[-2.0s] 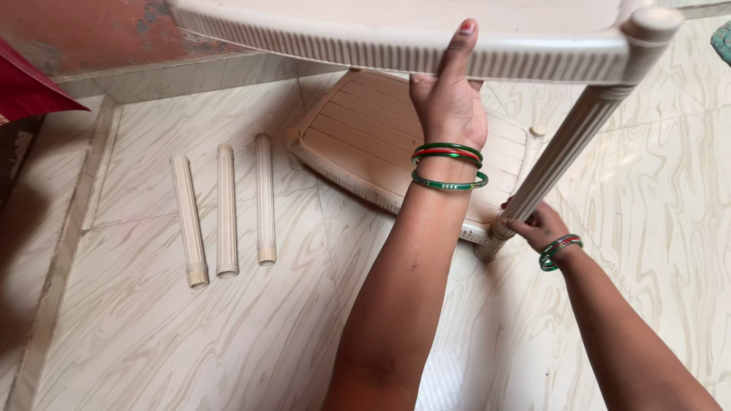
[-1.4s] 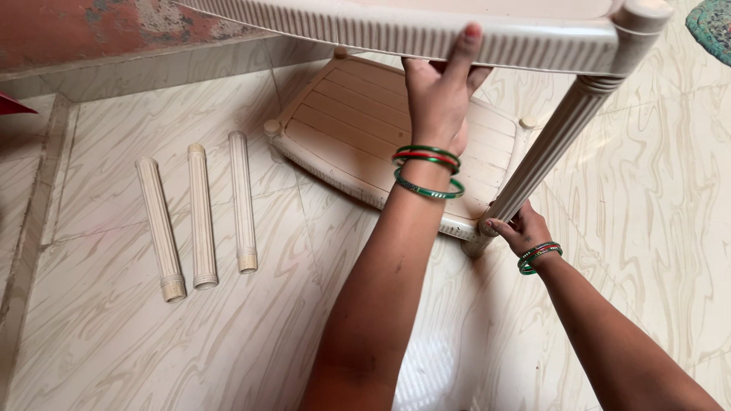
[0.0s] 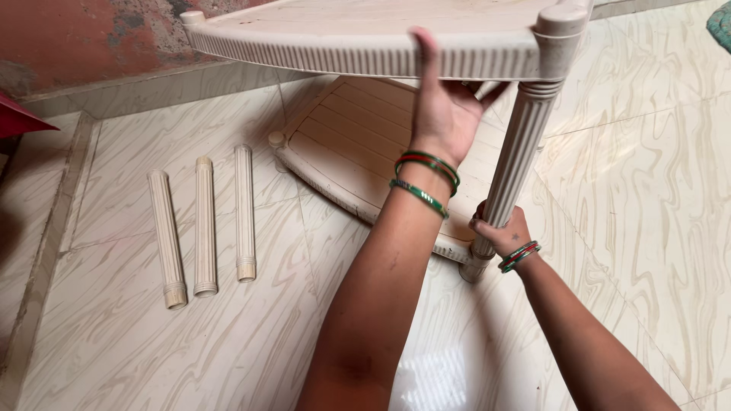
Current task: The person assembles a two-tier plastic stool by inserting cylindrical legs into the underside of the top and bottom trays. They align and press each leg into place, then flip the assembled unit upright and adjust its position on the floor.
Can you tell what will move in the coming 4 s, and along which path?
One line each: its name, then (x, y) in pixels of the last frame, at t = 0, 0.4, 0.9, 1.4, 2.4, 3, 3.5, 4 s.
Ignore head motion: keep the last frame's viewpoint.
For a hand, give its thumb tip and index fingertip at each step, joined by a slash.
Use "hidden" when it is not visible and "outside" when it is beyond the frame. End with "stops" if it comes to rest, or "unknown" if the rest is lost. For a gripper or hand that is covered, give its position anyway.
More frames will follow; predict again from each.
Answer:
beige plastic tray with capped corners and yellow stains: (394, 27) (429, 38) (425, 37) (417, 40) (404, 25) (401, 27) (401, 35) (373, 36)
beige plastic tray with corner pegs: (388, 154) (396, 147) (398, 167) (382, 185) (378, 204) stops
ribbed beige plastic leg: (514, 166) (529, 171) (564, 181) (574, 167) (550, 196) (589, 175) stops
left hand: (429, 43)/(474, 32) (480, 41)/(488, 33) (546, 78)/(524, 70) (440, 78)/(438, 65) (457, 88)/(430, 80) (475, 99)/(467, 91) (436, 97)/(436, 85) (282, 81)/(288, 74)
right hand: (475, 224)/(477, 221) (483, 216)/(487, 216) (492, 218)/(503, 215) (507, 215)/(517, 211) (593, 111)/(606, 103) (483, 126)/(493, 83) (526, 105)/(503, 101) (524, 110)/(512, 81)

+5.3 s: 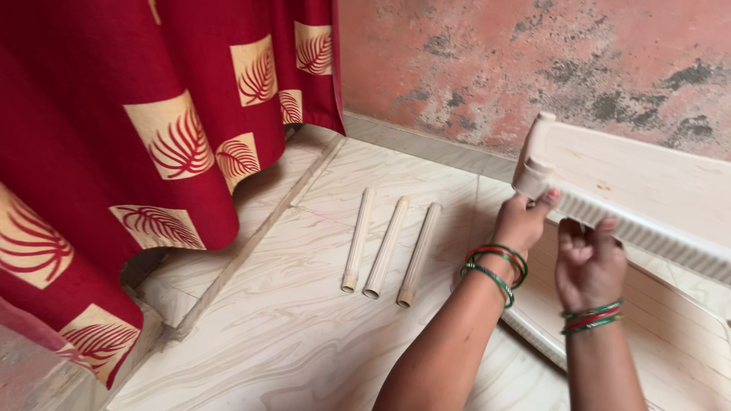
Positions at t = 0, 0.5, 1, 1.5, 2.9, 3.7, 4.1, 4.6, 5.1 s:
beige plastic tray with capped corners and yellow stains: (640, 188) (621, 181) (595, 185) (608, 185) (645, 193) (660, 198) (658, 202) (663, 198) (655, 187)
ribbed beige plastic leg: (419, 255) (419, 255) (420, 245) (420, 242) (490, 186) (428, 209) (458, 206) (488, 210) (491, 210)
left hand: (557, 192)/(550, 191) (516, 205)/(502, 186) (424, 287)/(427, 281) (412, 282)/(405, 267) (478, 264)/(474, 241) (406, 223)/(389, 217) (451, 175)/(439, 164) (506, 174)/(490, 157) (510, 184)/(497, 167)
right hand: (612, 219)/(595, 207) (630, 203)/(622, 185) (611, 208)/(593, 190) (612, 210)/(590, 197) (623, 216)/(603, 215) (642, 210)/(612, 193) (637, 209)/(608, 192) (646, 208)/(614, 189) (654, 202)/(623, 177)

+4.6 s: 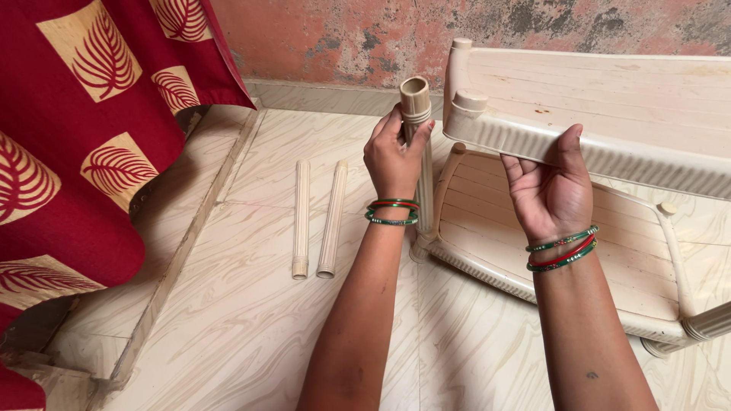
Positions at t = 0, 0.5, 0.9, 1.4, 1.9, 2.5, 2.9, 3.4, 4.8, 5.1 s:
beige plastic tray with capped corners and yellow stains: (600, 112) (591, 101) (586, 95) (585, 97) (577, 98) (554, 94) (574, 100) (646, 114) (596, 112) (595, 108)
ribbed beige plastic leg: (423, 166) (425, 165) (449, 153) (450, 161) (437, 162) (454, 154) (448, 169) (436, 195) (450, 215) (449, 219)
left hand: (431, 122)/(409, 105) (437, 133)/(420, 116) (471, 148)/(454, 128) (467, 155)/(452, 131) (453, 150)/(435, 119) (472, 153)/(456, 127) (473, 155)/(460, 125) (453, 131)/(440, 93) (482, 84)/(482, 100) (489, 88)/(488, 100)
right hand: (584, 128)/(547, 114) (593, 120)/(554, 97) (589, 115)/(555, 94) (582, 121)/(572, 100) (571, 128)/(565, 128) (593, 95)/(569, 81) (586, 120)/(578, 117) (568, 116)/(543, 112) (446, 173)/(450, 153) (442, 192)/(441, 167)

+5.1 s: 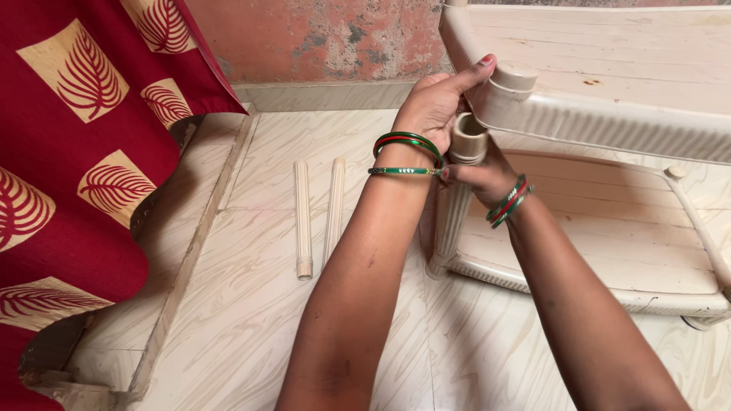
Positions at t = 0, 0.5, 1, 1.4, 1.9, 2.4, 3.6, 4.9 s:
beige plastic tray with capped corners and yellow stains: (600, 71) (624, 73) (625, 75) (599, 71) (590, 67) (580, 71) (559, 96) (550, 100)
ribbed beige plastic leg: (456, 200) (512, 173) (520, 220) (509, 228) (471, 201) (480, 195) (494, 177) (506, 198)
left hand: (487, 61)/(487, 74) (469, 62)/(473, 67) (466, 67)/(471, 72) (471, 57)/(475, 77) (468, 69)/(481, 72) (480, 69)/(488, 78) (484, 80)/(490, 78) (471, 98)/(480, 105)
right hand: (447, 172)/(443, 147) (468, 190)/(478, 164) (500, 251)/(495, 221) (484, 258)/(480, 246) (456, 285)/(465, 264) (442, 273)/(457, 258) (491, 253)/(506, 235) (478, 210)/(499, 190)

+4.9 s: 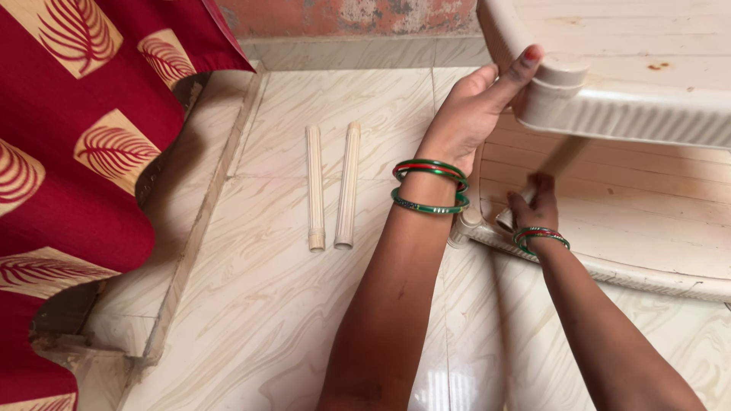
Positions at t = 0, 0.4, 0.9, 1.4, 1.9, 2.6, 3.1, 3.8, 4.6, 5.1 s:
beige plastic tray with capped corners and yellow stains: (628, 59) (618, 67) (607, 76) (638, 67) (688, 32) (696, 18) (712, 22) outside outside outside
ribbed beige plastic leg: (546, 177) (541, 167) (525, 148) (509, 160) (509, 161) (525, 156) (526, 145) (523, 149) (518, 195) (531, 207)
left hand: (528, 58)/(528, 67) (553, 46)/(545, 53) (555, 43)/(554, 39) (567, 34)/(561, 37) (550, 64)/(511, 36) (568, 112)/(494, 46) (563, 124)/(505, 65) (561, 118)/(498, 71) (583, 21)/(581, 44) (601, 37)/(583, 21)
right hand: (509, 189)/(535, 167) (487, 203)/(526, 178) (464, 221)/(470, 203) (463, 229)/(479, 212) (713, 102)/(659, 80) (672, 88)/(637, 98) (667, 109)/(642, 105) (660, 99)/(651, 63) (525, 142)/(558, 112) (544, 163)/(540, 150)

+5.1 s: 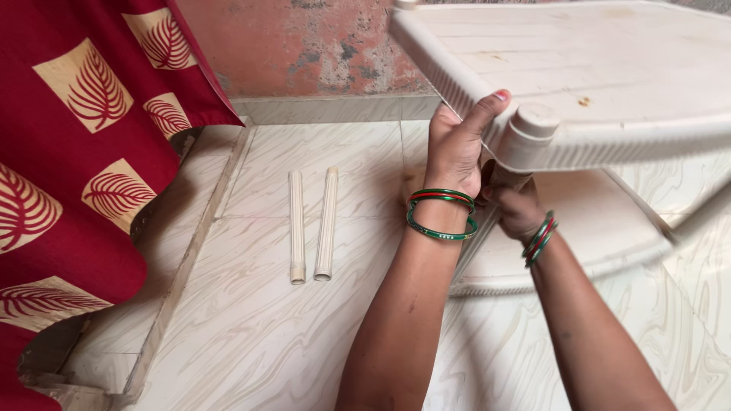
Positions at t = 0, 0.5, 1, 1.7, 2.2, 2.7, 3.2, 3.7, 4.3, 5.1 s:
beige plastic tray with capped corners and yellow stains: (571, 74) (561, 69) (547, 62) (561, 86) (599, 70) (560, 47) (606, 32) (628, 29) (613, 41) (535, 59)
beige plastic tray with corner pegs: (548, 228) (500, 222) (496, 224) (497, 223) (497, 223) (497, 223) (497, 223) (497, 223) (497, 223) (530, 196)
ribbed beige plastic leg: (700, 217) (700, 217) (700, 217) (700, 217) (700, 217) (700, 217) (700, 217) (700, 217) (700, 217) (659, 44)
ribbed beige plastic leg: (482, 228) (500, 190) (497, 234) (488, 216) (524, 219) (544, 204) (556, 213) (558, 215) (551, 227) (585, 171)
left hand: (502, 98)/(492, 87) (513, 103)/(485, 98) (509, 98)/(483, 93) (528, 91)/(516, 93) (586, 63)/(545, 97) (561, 40)/(547, 86) (557, 100)/(525, 56) (571, 103)/(601, 4) (569, 115)/(566, 29) (586, 123)/(551, 51)
right hand: (485, 191)/(482, 181) (477, 163)/(506, 146) (513, 184)/(510, 166) (470, 183)/(473, 173) (523, 164)/(542, 135) (559, 137)/(579, 111) (553, 144)/(564, 123) (544, 143)/(552, 111) (532, 177)/(562, 146) (569, 279)/(618, 282)

